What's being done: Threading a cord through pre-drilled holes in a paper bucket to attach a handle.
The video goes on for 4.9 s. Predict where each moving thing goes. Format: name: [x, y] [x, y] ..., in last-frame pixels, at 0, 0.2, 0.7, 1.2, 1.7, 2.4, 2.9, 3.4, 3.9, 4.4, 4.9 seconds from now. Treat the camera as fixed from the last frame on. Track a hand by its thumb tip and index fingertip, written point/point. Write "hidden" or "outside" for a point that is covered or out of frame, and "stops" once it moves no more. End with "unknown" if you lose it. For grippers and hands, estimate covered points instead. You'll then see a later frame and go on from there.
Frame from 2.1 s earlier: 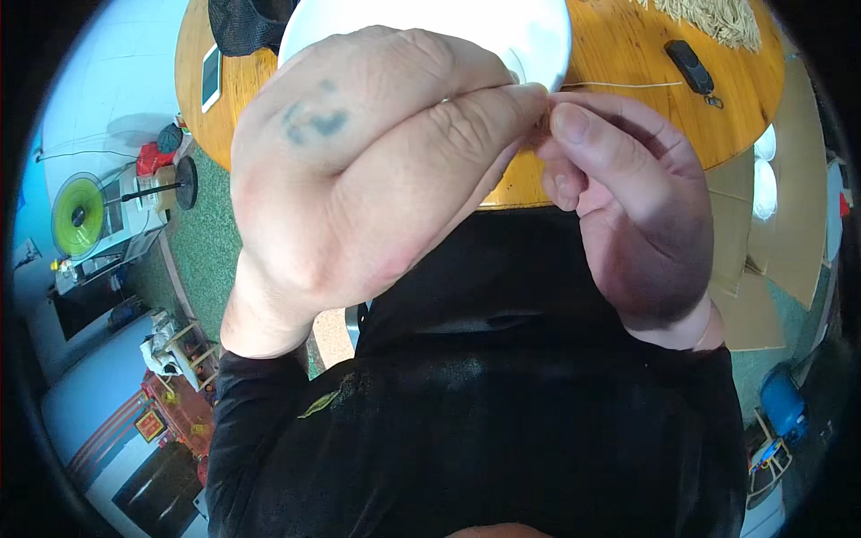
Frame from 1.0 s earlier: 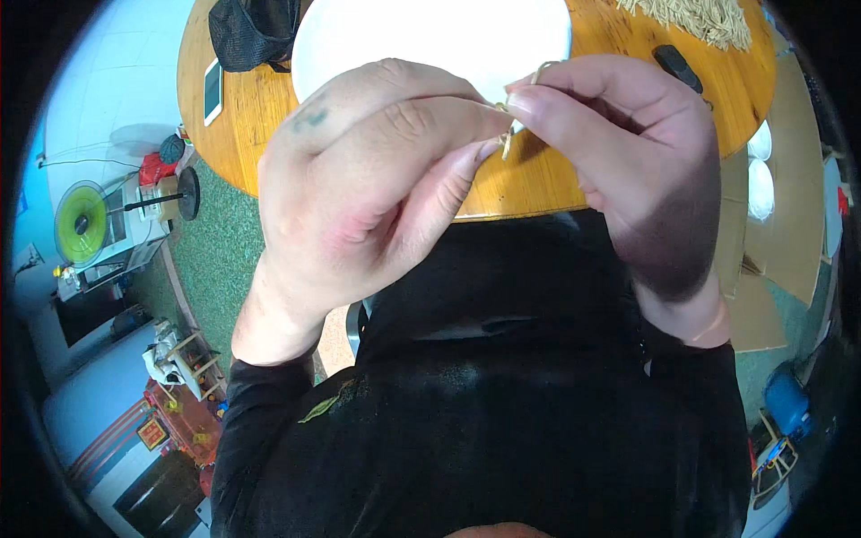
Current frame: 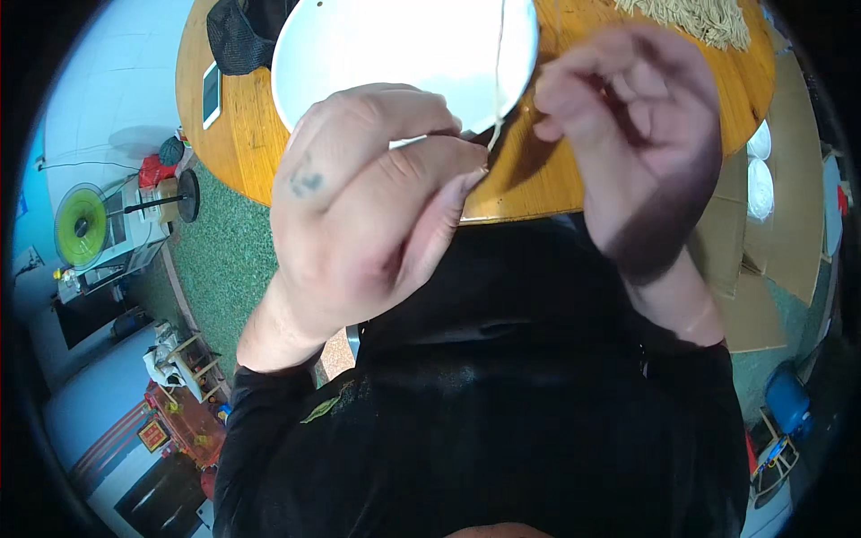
white-lined paper bucket: [406, 48] [413, 43] outside [498, 19] [495, 16] [439, 1] stops
beige twine cord: [500, 61] [540, 72] [554, 105] [557, 85] [550, 49] [554, 22] [556, 25] [615, 30] [596, 45] [582, 37] [575, 42]
left hand: [446, 169]/[461, 155] [463, 167]/[470, 147] [515, 144]/[509, 95] [512, 91]/[509, 24] [499, 71]/[474, 9] [515, 50]/outside [523, 46]/outside [567, 39]/outside [539, 48]/outside [552, 76]/[566, 44] [486, 76]/[492, 54]
right hand: [549, 89]/[562, 29] [528, 164]/[543, 150] [488, 178]/[495, 170] [504, 171]/[517, 161] [540, 131]/[556, 111] [560, 83]/[549, 54] [572, 73]/[553, 42] [575, 79]/[557, 70] [594, 67]/[570, 52] [593, 66]/[557, 47] [588, 64]/[548, 49]

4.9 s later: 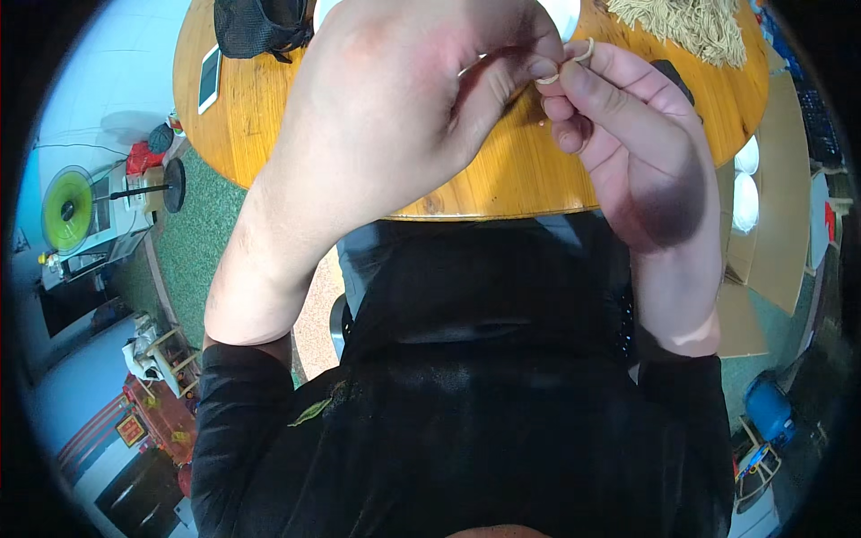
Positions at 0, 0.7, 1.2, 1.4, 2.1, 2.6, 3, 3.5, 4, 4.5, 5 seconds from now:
beige twine cord: [585, 54] [585, 55] [597, 57] [606, 60] [621, 47] [648, 68] [645, 67] [676, 114] [690, 152] [680, 167] [668, 166]
left hand: [501, 77]/[512, 57] [519, 76]/[530, 64] [548, 82]/[561, 64] [554, 100]/[559, 66] [591, 73]/[593, 34] [597, 82]/[615, 51] [566, 91]/[575, 65] [570, 126]/[600, 83] [587, 176]/[603, 125] [572, 74]/[592, 60] [586, 80]/[600, 61]
right hand: [595, 75]/[559, 58] [606, 70]/[566, 63] [616, 70]/[575, 57] [613, 74]/[576, 59] [635, 63]/[603, 38] [628, 83]/[620, 64] [601, 88]/[623, 71] [626, 93]/[652, 97] [629, 122]/[656, 135] [620, 125]/[632, 99] [606, 130]/[639, 143]

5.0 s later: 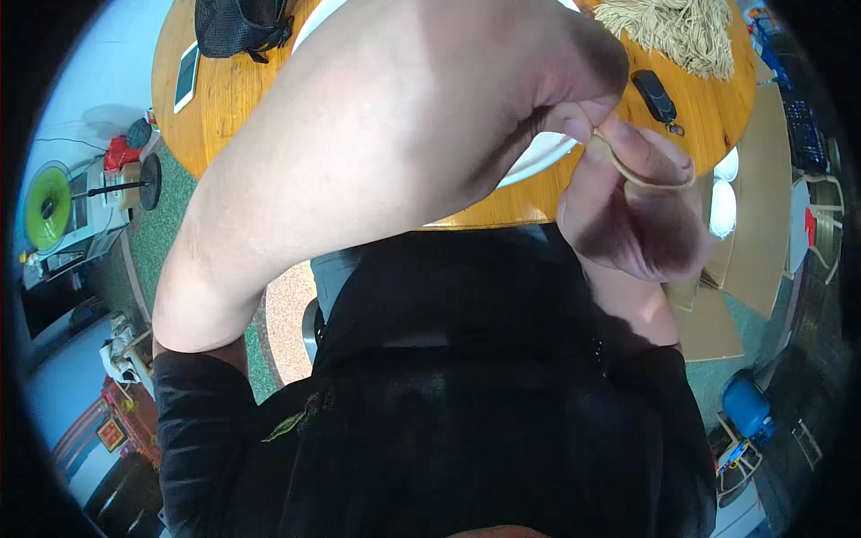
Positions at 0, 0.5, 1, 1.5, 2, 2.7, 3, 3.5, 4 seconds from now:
white-lined paper bucket: [531, 151] [531, 151] [531, 151] [531, 151] [531, 151] [531, 151] [436, 57] [389, 82] [336, 77]
beige twine cord: [643, 183] [631, 162] [624, 171] [616, 180] [630, 172] [614, 178] [535, 135] [421, 221] [363, 195]
left hand: [559, 92]/[576, 71] [575, 114]/[590, 93] [515, 125]/[510, 113] [471, 113]/[493, 90] [537, 210]/[567, 156] [497, 237]/[520, 201] [414, 216]/[441, 186] [308, 197]/[314, 178] [221, 142]/[218, 119]
right hand: [579, 143]/[614, 157] [563, 154]/[656, 162] [562, 155]/[641, 173] [546, 175]/[633, 193] [562, 196]/[637, 202] [548, 230]/[658, 258] [597, 150]/[629, 50] [491, 197]/[532, 132] [488, 272]/[474, 277]

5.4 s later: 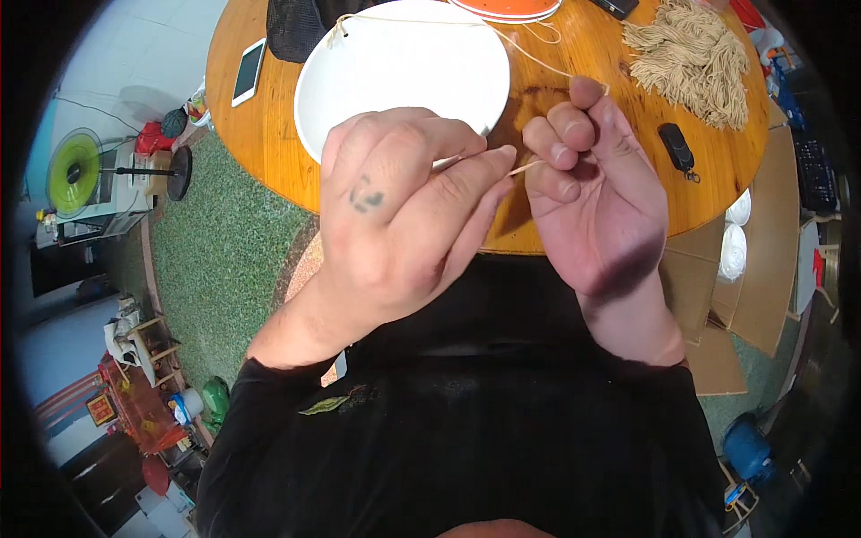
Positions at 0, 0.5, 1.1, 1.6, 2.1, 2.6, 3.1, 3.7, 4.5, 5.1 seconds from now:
white-lined paper bucket: [402, 81] [402, 81] [402, 81] [428, 103] [423, 99] [425, 99] [446, 105] [446, 105] [419, 115] [430, 97]
beige twine cord: [552, 69] [447, 23] [528, 146] [525, 142] [516, 137] [517, 137] [538, 144] [540, 151] [509, 175] [512, 172]
left hand: [490, 188]/[500, 156] [449, 237]/[474, 196] [438, 192]/[443, 146] [426, 113]/[449, 96] [424, 136]/[463, 116] [429, 144]/[467, 127] [476, 194]/[488, 117] [463, 224]/[488, 182] [441, 140]/[468, 120] [435, 148]/[463, 136]
right hand: [608, 111]/[566, 73] [530, 239]/[552, 185] [506, 195]/[518, 192] [487, 193]/[499, 193] [482, 184]/[495, 182] [489, 176]/[502, 180] [509, 205]/[520, 201] [497, 209]/[500, 201] [478, 182]/[488, 182] [474, 172]/[482, 170]

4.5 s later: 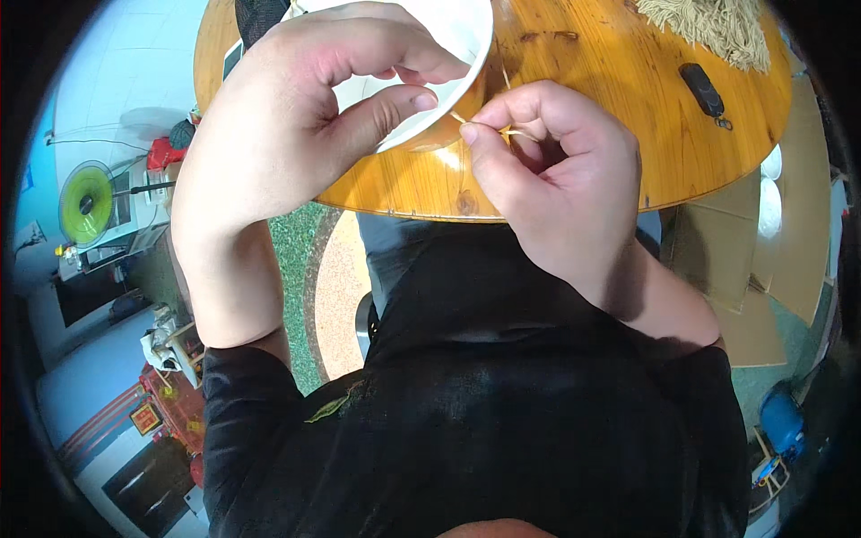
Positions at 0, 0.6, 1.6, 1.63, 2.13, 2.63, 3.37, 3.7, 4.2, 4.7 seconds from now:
white-lined paper bucket: [383, 78] [396, 56] [389, 56] [388, 55] [383, 43] [346, 73] [364, 100] [375, 106] [378, 113] [382, 112]
beige twine cord: [509, 130] [510, 126] [498, 131] [501, 131] [510, 117] [496, 43] [495, 83] [493, 91] [477, 66] [477, 96]
left hand: [416, 101]/[445, 73] [414, 112]/[444, 92] [417, 100]/[434, 96] [411, 97]/[430, 91] [399, 153]/[433, 138] [456, 181]/[469, 170] [473, 118]/[454, 54] [469, 125]/[472, 72] [478, 139]/[486, 118] [492, 121]/[492, 117]
right hand: [473, 143]/[484, 142] [465, 132]/[475, 129] [483, 140]/[486, 135] [489, 141]/[490, 135] [533, 112]/[536, 80] [526, 132]/[541, 109] [516, 61]/[543, 34] [499, 68]/[532, 53] [490, 102]/[525, 106] [521, 172]/[559, 153]

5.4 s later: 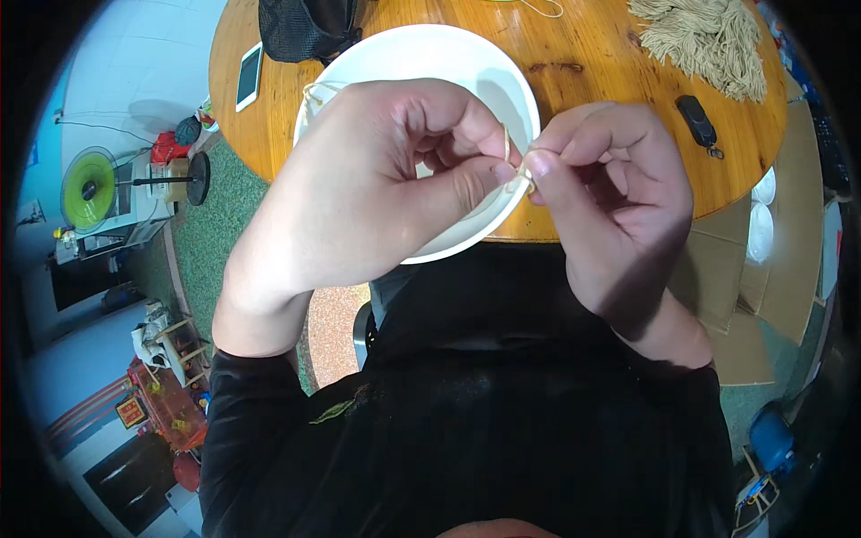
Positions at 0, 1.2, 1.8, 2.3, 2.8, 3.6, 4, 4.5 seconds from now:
white-lined paper bucket: [417, 141] [414, 143] [412, 141] [413, 140] [414, 132] [409, 102] [407, 143] [406, 144]
beige twine cord: [507, 148] [513, 147] [507, 144] [511, 144] [534, 131] [522, 163] [506, 169] [498, 181]
left hand: [492, 180]/[497, 159] [501, 175]/[505, 154] [502, 168]/[500, 161] [500, 181]/[499, 157] [502, 178]/[499, 150] [487, 177]/[494, 165] [487, 172]/[483, 171] [485, 168]/[483, 172]
right hand: [531, 170]/[565, 154] [533, 189]/[535, 170] [539, 162]/[539, 153] [543, 162]/[534, 157] [552, 155]/[516, 149] [542, 168]/[512, 159] [525, 199]/[537, 156] [513, 202]/[518, 166]

